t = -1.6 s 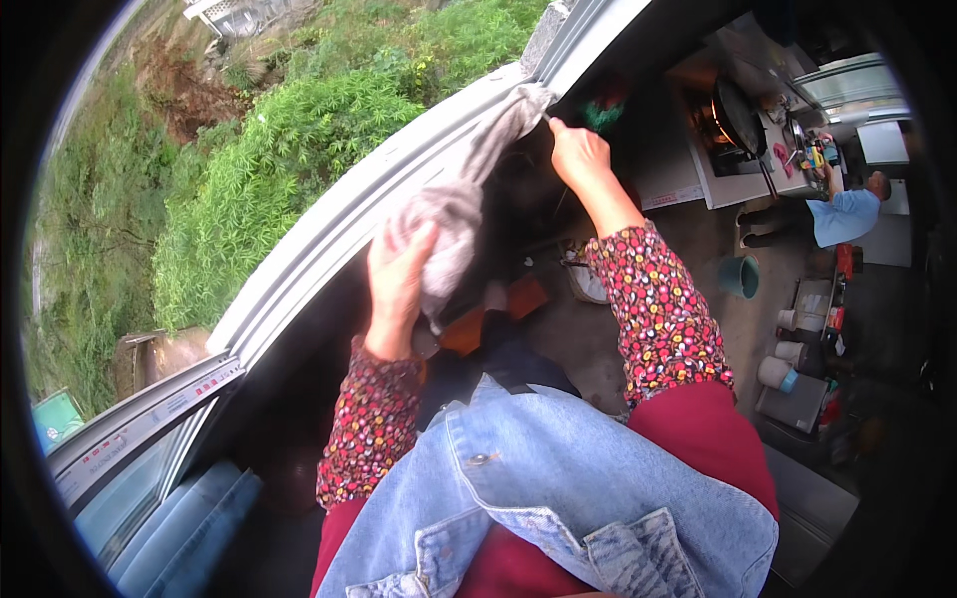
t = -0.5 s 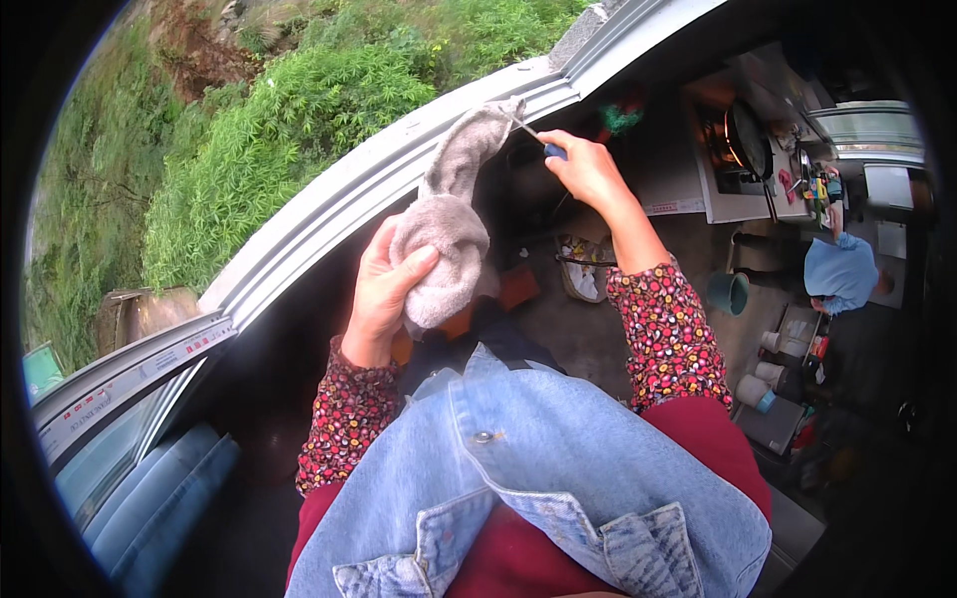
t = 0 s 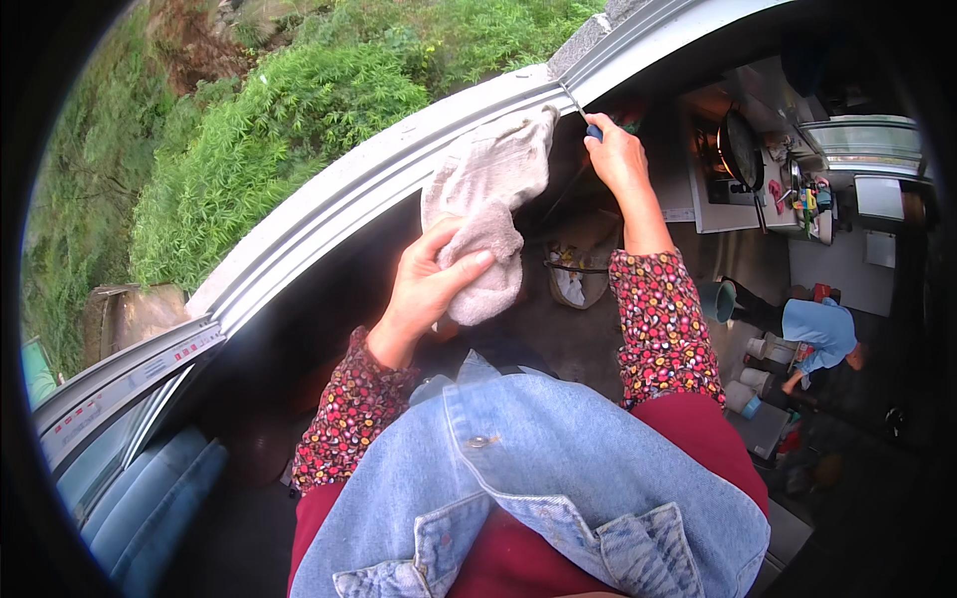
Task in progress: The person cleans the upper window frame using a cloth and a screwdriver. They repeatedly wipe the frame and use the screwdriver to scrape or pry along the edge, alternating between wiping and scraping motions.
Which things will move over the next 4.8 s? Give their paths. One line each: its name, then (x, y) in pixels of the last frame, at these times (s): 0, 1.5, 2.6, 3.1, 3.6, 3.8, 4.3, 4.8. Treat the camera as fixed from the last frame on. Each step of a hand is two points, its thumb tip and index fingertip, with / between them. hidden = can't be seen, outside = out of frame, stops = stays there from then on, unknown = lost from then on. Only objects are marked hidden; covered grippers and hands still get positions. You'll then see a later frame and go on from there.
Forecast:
gray cleaning cloth: (484, 206) (369, 215) (543, 180) (497, 182) (374, 232) (337, 246) (332, 238) (232, 162)
blue and yellow screwdriver: (589, 126) (484, 304) (573, 113) (540, 108) (499, 104) (457, 125) (375, 189) (355, 128)
left hand: (489, 260)/(489, 225) (250, 275)/(337, 216) (541, 190)/(547, 168) (479, 185)/(479, 160) (319, 262)/(318, 240) (260, 279)/(258, 264) (273, 238)/(270, 230) (160, 177)/(159, 157)
right hand: (589, 138)/(591, 118) (494, 317)/(480, 300) (583, 116)/(575, 107) (569, 83)/(565, 80) (515, 105)/(498, 99) (470, 127)/(453, 124) (387, 198)/(369, 192) (355, 132)/(337, 108)

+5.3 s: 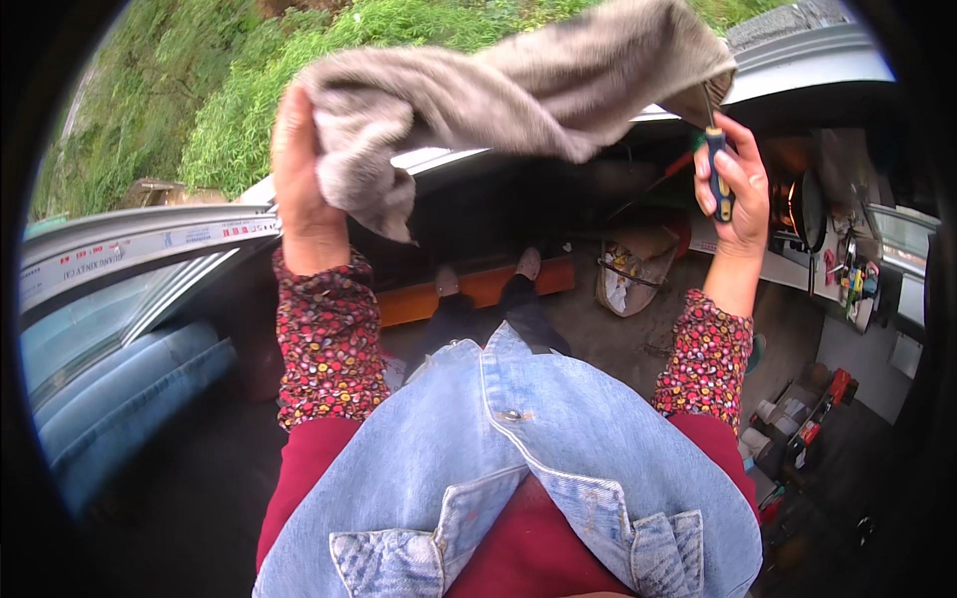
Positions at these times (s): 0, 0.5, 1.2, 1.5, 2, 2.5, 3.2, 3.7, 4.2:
gray cleaning cloth: (486, 105) (411, 182) (419, 176) (402, 180) (400, 206) (400, 186) (339, 216) (514, 149) (597, 143)
blue and yellow screwdriver: (715, 147) (525, 151) (431, 130) (447, 150) (561, 147) (456, 150) (339, 187) (589, 122) (710, 128)
left hand: (296, 92)/(342, 71) (338, 173)/(320, 162) (387, 172)/(373, 155) (362, 178)/(353, 166) (348, 254)/(359, 226) (367, 178)/(360, 159) (320, 210)/(303, 189) (488, 166)/(466, 138) (579, 156)/(572, 133)
right hand: (720, 156)/(711, 115) (528, 165)/(520, 142) (442, 134)/(424, 128) (448, 161)/(437, 148) (569, 157)/(554, 126) (466, 159)/(449, 141) (343, 193)/(336, 186) (593, 130)/(583, 112) (704, 135)/(711, 122)

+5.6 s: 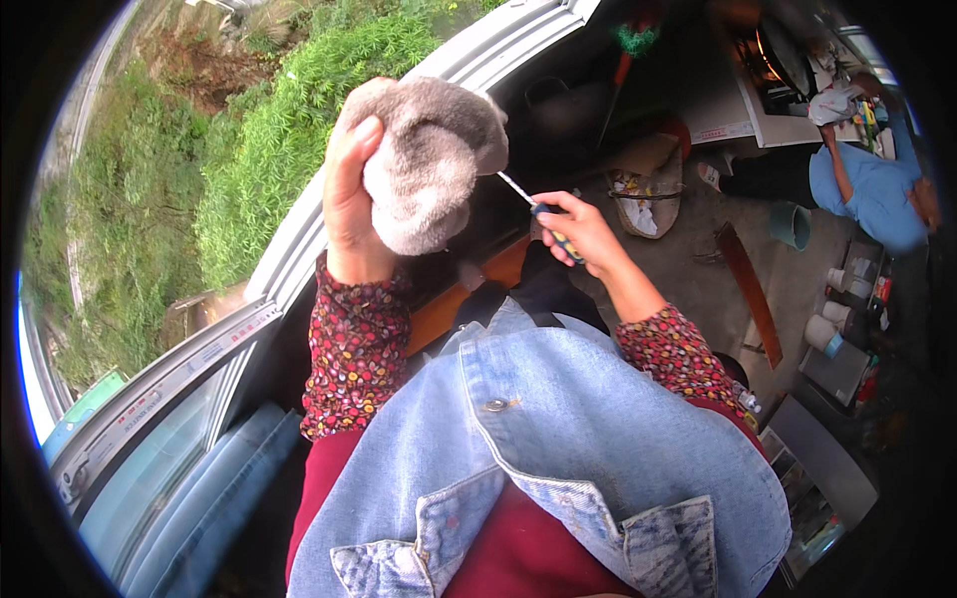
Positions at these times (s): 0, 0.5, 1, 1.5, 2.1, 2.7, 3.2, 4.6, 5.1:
gray cleaning cloth: (426, 157) (461, 213) (416, 180) (517, 219) (503, 272) (500, 232) (565, 133) (551, 140) (507, 159)
blue and yellow screwdriver: (540, 211) (569, 167) (566, 230) (581, 259) (596, 239) (597, 208) (653, 109) (577, 36) (547, 75)
left hand: (367, 124)/(384, 85) (424, 209)/(437, 150) (359, 150)/(371, 102) (524, 267)/(557, 238) (453, 317)/(495, 291) (448, 322)/(490, 304) (567, 195)/(584, 164) (550, 132)/(553, 116) (508, 156)/(511, 138)
right hand: (541, 216)/(532, 204) (582, 181)/(568, 160) (575, 243)/(563, 228) (548, 228)/(539, 216) (596, 234)/(584, 226) (609, 213)/(592, 197) (661, 115)/(651, 96) (585, 53)/(589, 55) (567, 88)/(571, 86)

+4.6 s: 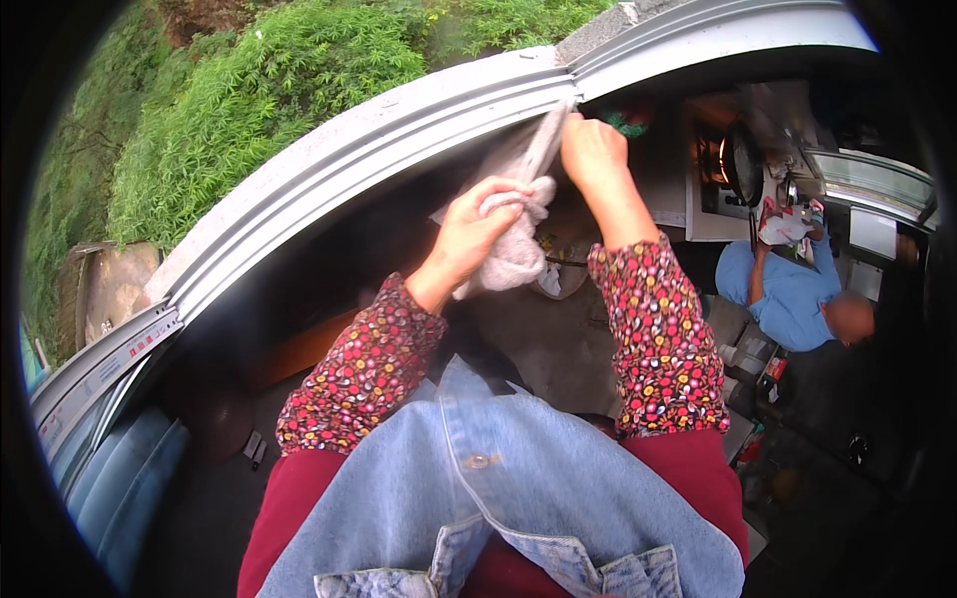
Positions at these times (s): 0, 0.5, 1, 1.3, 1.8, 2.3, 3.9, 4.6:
gray cleaning cloth: (517, 217) (470, 226) (406, 268) (377, 281) (500, 194) (447, 176) (433, 182) (327, 220)
blue and yellow screwdriver: (574, 111) (531, 142) (420, 184) (446, 190) (594, 139) (492, 113) (533, 129) (383, 152)
left hand: (519, 209)/(528, 192) (472, 224)/(481, 205) (398, 238)/(405, 215) (355, 262)/(364, 237) (497, 249)/(513, 223) (422, 170)/(423, 153) (395, 180)/(393, 163) (266, 229)/(262, 220)
right hand: (575, 131)/(577, 133) (546, 163)/(550, 161) (449, 206)/(447, 201) (457, 207)/(443, 187) (589, 142)/(589, 123) (501, 138)/(502, 120) (530, 147)/(532, 127) (390, 150)/(382, 147)

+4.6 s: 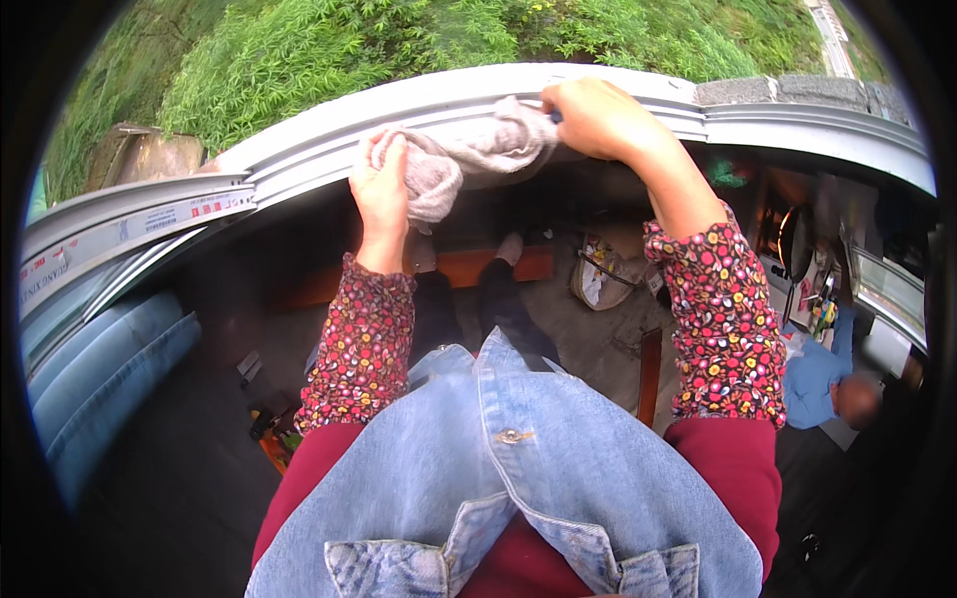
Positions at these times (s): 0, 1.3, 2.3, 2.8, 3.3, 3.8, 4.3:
gray cleaning cloth: (467, 154) (571, 126) (554, 132) (432, 152) (395, 154) (543, 261) (585, 224)
blue and yellow screwdriver: (552, 114) (708, 164) (583, 166) (468, 187) (503, 182) (558, 165) (655, 230)
left hand: (398, 138)/(394, 128) (450, 118)/(440, 89) (489, 170)/(489, 130) (407, 179)/(384, 140) (359, 153)/(345, 122) (542, 263)/(571, 220) (593, 281)/(577, 223)
right hand: (562, 115)/(550, 109) (707, 179)/(708, 156) (588, 197)/(586, 184) (475, 197)/(461, 173) (531, 201)/(506, 168) (570, 235)/(558, 212) (629, 238)/(629, 231)

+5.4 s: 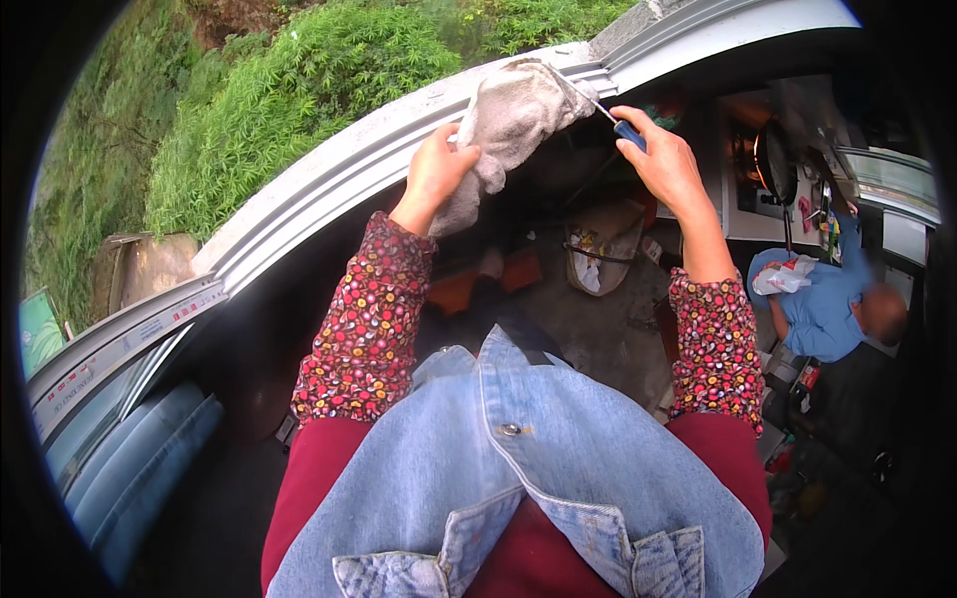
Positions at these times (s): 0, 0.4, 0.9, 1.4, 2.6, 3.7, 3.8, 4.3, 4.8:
gray cleaning cloth: (505, 132) (517, 124) (468, 140) (466, 142) (460, 172) (483, 146) (445, 165) (313, 237) (296, 242)
blue and yellow screwdriver: (618, 124) (566, 116) (537, 97) (512, 105) (560, 172) (539, 151) (501, 167) (356, 226) (367, 217)
left hand: (479, 147)/(467, 131) (504, 179)/(509, 152) (402, 161)/(407, 146) (425, 157)/(428, 141) (436, 138)/(438, 140) (458, 151)/(452, 130) (425, 170)/(418, 147) (288, 256)/(286, 247) (251, 243)/(248, 236)
right hand: (622, 139)/(619, 110) (582, 132)/(570, 120) (540, 95)/(528, 93) (520, 114)/(502, 103) (571, 186)/(559, 149) (532, 169)/(535, 143) (499, 189)/(499, 158) (378, 246)/(364, 229) (375, 228)/(361, 208)

